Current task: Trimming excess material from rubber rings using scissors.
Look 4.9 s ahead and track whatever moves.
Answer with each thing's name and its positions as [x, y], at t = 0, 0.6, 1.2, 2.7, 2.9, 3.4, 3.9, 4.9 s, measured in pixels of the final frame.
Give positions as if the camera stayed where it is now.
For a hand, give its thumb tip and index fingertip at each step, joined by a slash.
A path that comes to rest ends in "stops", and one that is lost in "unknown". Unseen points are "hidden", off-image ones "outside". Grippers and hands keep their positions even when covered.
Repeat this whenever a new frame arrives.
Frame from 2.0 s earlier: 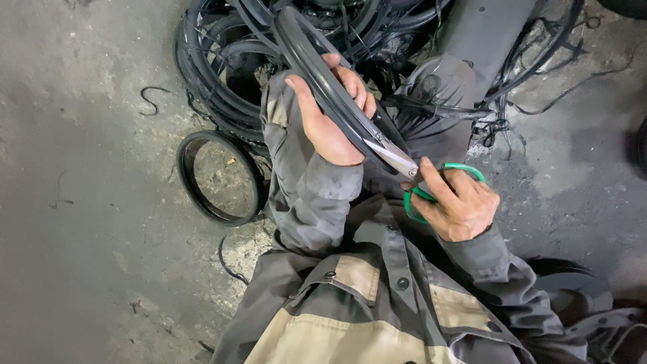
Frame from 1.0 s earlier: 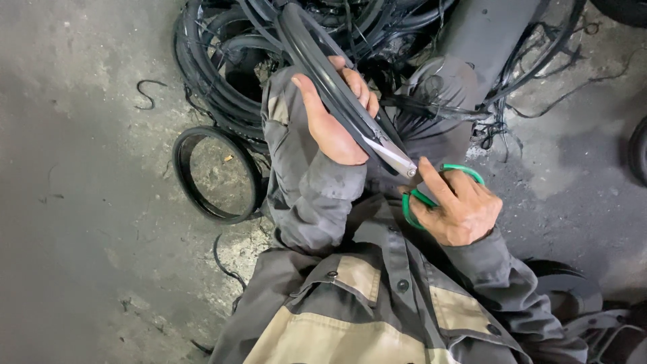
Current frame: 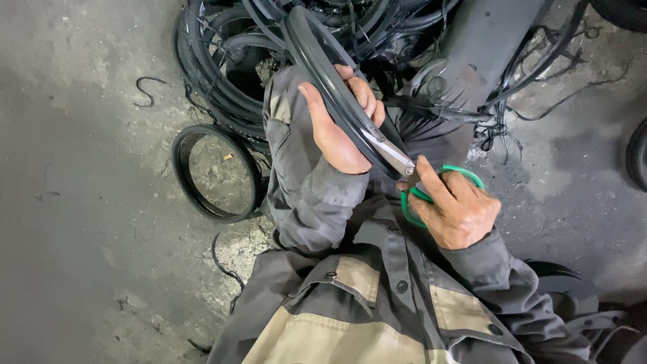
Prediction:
black grooved rubber ring: [346, 93] [347, 93] [346, 95] [329, 91] [336, 97] [341, 101] [345, 102] [330, 92]
green-handled scissors: [416, 176] [450, 154] [421, 177] [415, 169] [411, 168] [411, 168] [409, 159] [433, 174]
left hand: [299, 87]/[348, 71] [303, 89]/[349, 72] [315, 92]/[361, 79] [285, 77]/[338, 65] [298, 88]/[347, 79] [305, 95]/[355, 88] [314, 99]/[363, 92] [282, 73]/[331, 58]
right hand: [412, 197]/[420, 162] [432, 175]/[462, 135] [415, 202]/[415, 178] [406, 186]/[420, 151] [401, 185]/[416, 149] [406, 189]/[414, 149] [397, 181]/[412, 142] [419, 192]/[441, 154]

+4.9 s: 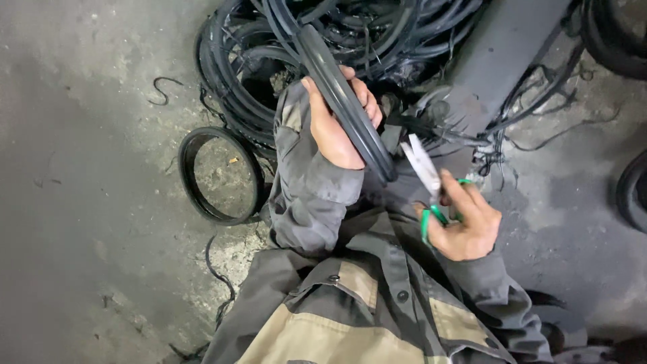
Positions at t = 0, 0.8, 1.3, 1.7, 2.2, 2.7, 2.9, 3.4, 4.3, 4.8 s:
black grooved rubber ring: [346, 103] [359, 109] [355, 112] [341, 91] [359, 91] [356, 104] [370, 105] [358, 113] [375, 95] [359, 83]
green-handled scissors: [436, 189] [417, 173] [405, 175] [421, 172] [425, 174] [428, 191] [461, 189] [411, 179] [434, 176] [423, 181]
left hand: [302, 82]/[350, 73] [338, 110]/[383, 105] [307, 55]/[345, 35] [301, 51]/[350, 37] [333, 87]/[374, 75] [321, 85]/[352, 77] [379, 141]/[388, 118] [317, 80]/[352, 57] [360, 131]/[397, 109] [346, 105]/[377, 73]
right hand: [421, 206]/[445, 171] [400, 190]/[423, 150] [392, 197]/[416, 160] [411, 192]/[431, 160] [414, 189]/[434, 157] [420, 208]/[439, 175] [435, 204]/[463, 170] [397, 201]/[414, 169] [419, 194]/[439, 163] [412, 196]/[435, 168]

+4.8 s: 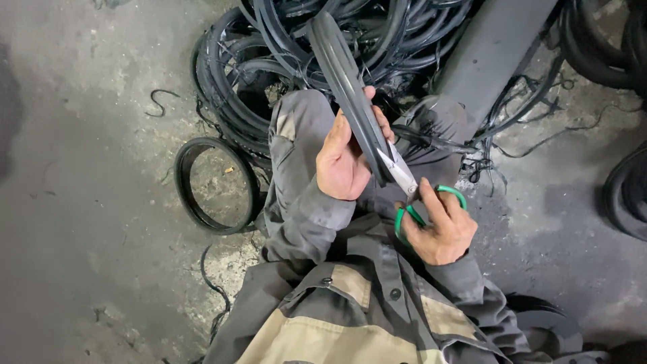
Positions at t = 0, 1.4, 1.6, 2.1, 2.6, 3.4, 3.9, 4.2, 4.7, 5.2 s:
black grooved rubber ring: [351, 99] [417, 138] [428, 155] [371, 141] [336, 128] [296, 96] [289, 88] [344, 111] [334, 109] [333, 110]
green-handled scissors: [413, 192] [541, 149] [557, 119] [476, 118] [429, 138] [396, 127] [390, 123] [400, 125] [432, 186] [410, 189]
left hand: [339, 119]/[367, 90] [369, 155]/[384, 172] [374, 171]/[382, 165] [290, 129]/[310, 137] [227, 65]/[239, 67] [207, 64]/[200, 49] [236, 71]/[218, 58] [355, 139]/[371, 120] [307, 100]/[331, 88] [327, 117]/[337, 100]
right hand: [403, 207]/[424, 179] [506, 162]/[550, 131] [513, 140]/[562, 106] [455, 141]/[474, 102] [413, 161]/[421, 122] [386, 149]/[386, 113] [374, 161]/[379, 108] [382, 151]/[391, 112] [425, 202]/[443, 170] [405, 204]/[405, 199]

